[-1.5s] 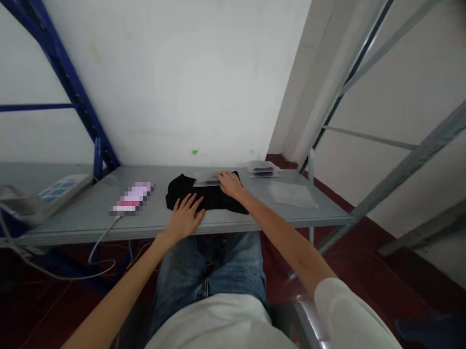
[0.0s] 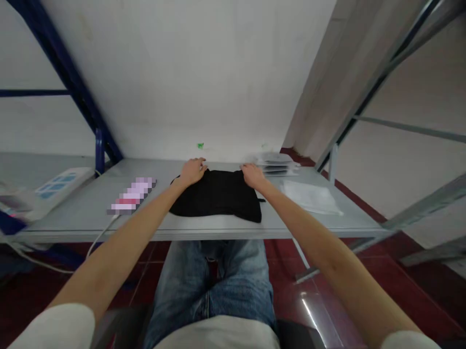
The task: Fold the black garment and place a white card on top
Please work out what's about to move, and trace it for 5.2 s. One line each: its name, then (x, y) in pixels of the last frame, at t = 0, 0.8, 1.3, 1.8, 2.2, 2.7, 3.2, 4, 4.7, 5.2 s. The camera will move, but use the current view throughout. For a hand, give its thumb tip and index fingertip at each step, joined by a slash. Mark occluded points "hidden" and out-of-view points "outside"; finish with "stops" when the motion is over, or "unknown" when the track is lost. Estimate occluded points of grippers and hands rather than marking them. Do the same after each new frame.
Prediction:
black garment: (220, 192) (216, 197) (210, 197) (213, 202) (213, 206) (215, 205) (215, 193) (212, 195) (229, 193) (189, 195)
left hand: (207, 167)/(206, 162) (193, 188)/(202, 183) (184, 178)/(183, 176) (182, 198)/(193, 194) (173, 215)/(177, 214) (171, 210)/(176, 209) (175, 181)/(177, 180) (182, 180)/(176, 176) (235, 183)/(232, 179) (166, 173)/(163, 169)
right hand: (246, 174)/(240, 171) (255, 191)/(247, 190) (228, 197)/(220, 192) (240, 211)/(235, 203) (258, 220)/(252, 214) (263, 211)/(255, 211) (261, 179)/(254, 181) (183, 197)/(196, 182) (242, 192)/(240, 184) (191, 189)/(201, 181)

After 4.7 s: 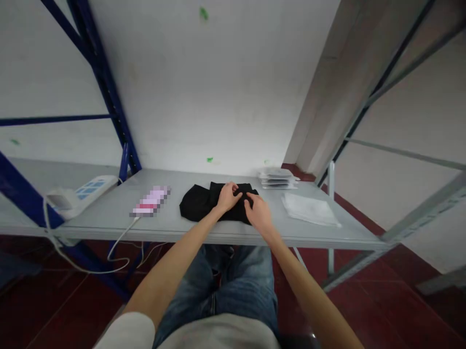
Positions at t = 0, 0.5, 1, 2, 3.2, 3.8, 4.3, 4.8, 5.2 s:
black garment: (237, 200) (206, 200) (224, 189) (236, 195) (234, 201) (233, 195) stops
left hand: (241, 192)/(238, 188) (184, 181)/(181, 177) (230, 198)/(213, 185) (225, 203)/(231, 196) (231, 204)/(232, 194) (229, 199)/(230, 190) (230, 199)/(230, 188) (222, 211)/(224, 201) (222, 218)/(222, 208)
right hand: (247, 199)/(246, 193) (203, 196)/(211, 189) (221, 181)/(222, 181) (251, 193)/(246, 186) (233, 198)/(230, 190) (235, 192)/(234, 185) (240, 194)/(241, 185) (242, 213)/(245, 201) (242, 218)/(251, 206)

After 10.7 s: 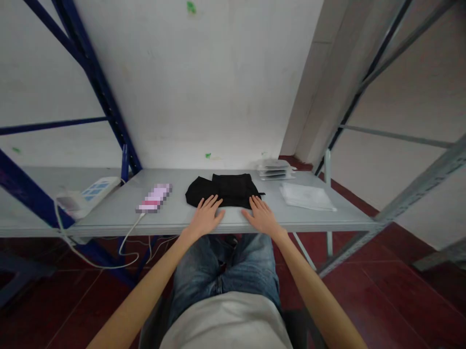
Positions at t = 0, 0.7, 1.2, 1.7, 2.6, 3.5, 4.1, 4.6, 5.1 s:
translucent white pouch: (307, 197) (307, 197) (307, 197) (236, 188) (231, 194) (232, 192) (231, 190) (236, 190) (235, 189)
left hand: (223, 211)/(223, 201) (223, 211)/(223, 201) (223, 211)/(223, 201) (225, 204)/(223, 188) (229, 203)/(229, 191) (210, 191)/(211, 192) (207, 195)/(207, 192) (218, 206)/(220, 207) (215, 206)/(217, 208)
right hand: (242, 211)/(250, 199) (265, 198)/(264, 188) (294, 202)/(292, 202) (244, 189)/(239, 188) (247, 194)/(243, 194) (256, 187)/(251, 190) (259, 186)/(254, 188) (250, 190)/(245, 192) (253, 189)/(248, 190)

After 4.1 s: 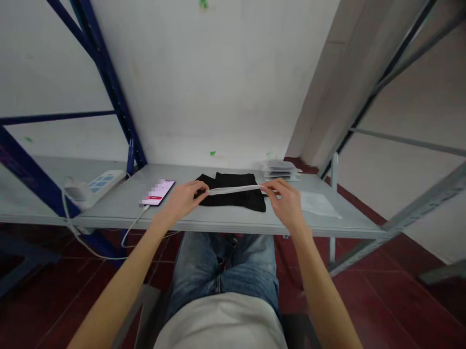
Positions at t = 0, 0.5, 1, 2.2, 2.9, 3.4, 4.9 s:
black garment: (235, 182) (235, 182) (235, 182) (235, 182) (237, 186) hidden (226, 197)
translucent white pouch: (235, 189) (240, 188) (240, 188) (219, 179) (213, 177) (212, 178) (227, 185)
left hand: (211, 192)/(211, 190) (221, 204)/(222, 205) (218, 204)/(220, 206) (214, 196)/(220, 184) (200, 189)/(202, 176) (201, 190)/(203, 177) (219, 206)/(233, 191)
right hand: (264, 186)/(259, 188) (255, 190)/(249, 192) (257, 189)/(252, 190) unknown

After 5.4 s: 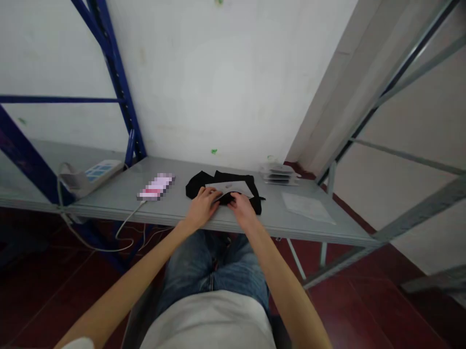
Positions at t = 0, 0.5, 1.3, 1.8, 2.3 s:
black garment: (228, 196) (228, 193) (231, 194) (226, 191) (230, 181)
left hand: (219, 201)/(223, 193) (215, 199)/(221, 196) (205, 196)/(206, 191) (206, 193)/(206, 190) (211, 179)/(211, 178)
right hand: (232, 197)/(229, 193) (234, 201)/(229, 197) (205, 201)/(205, 199) (228, 199)/(229, 201) (252, 191)/(250, 191)

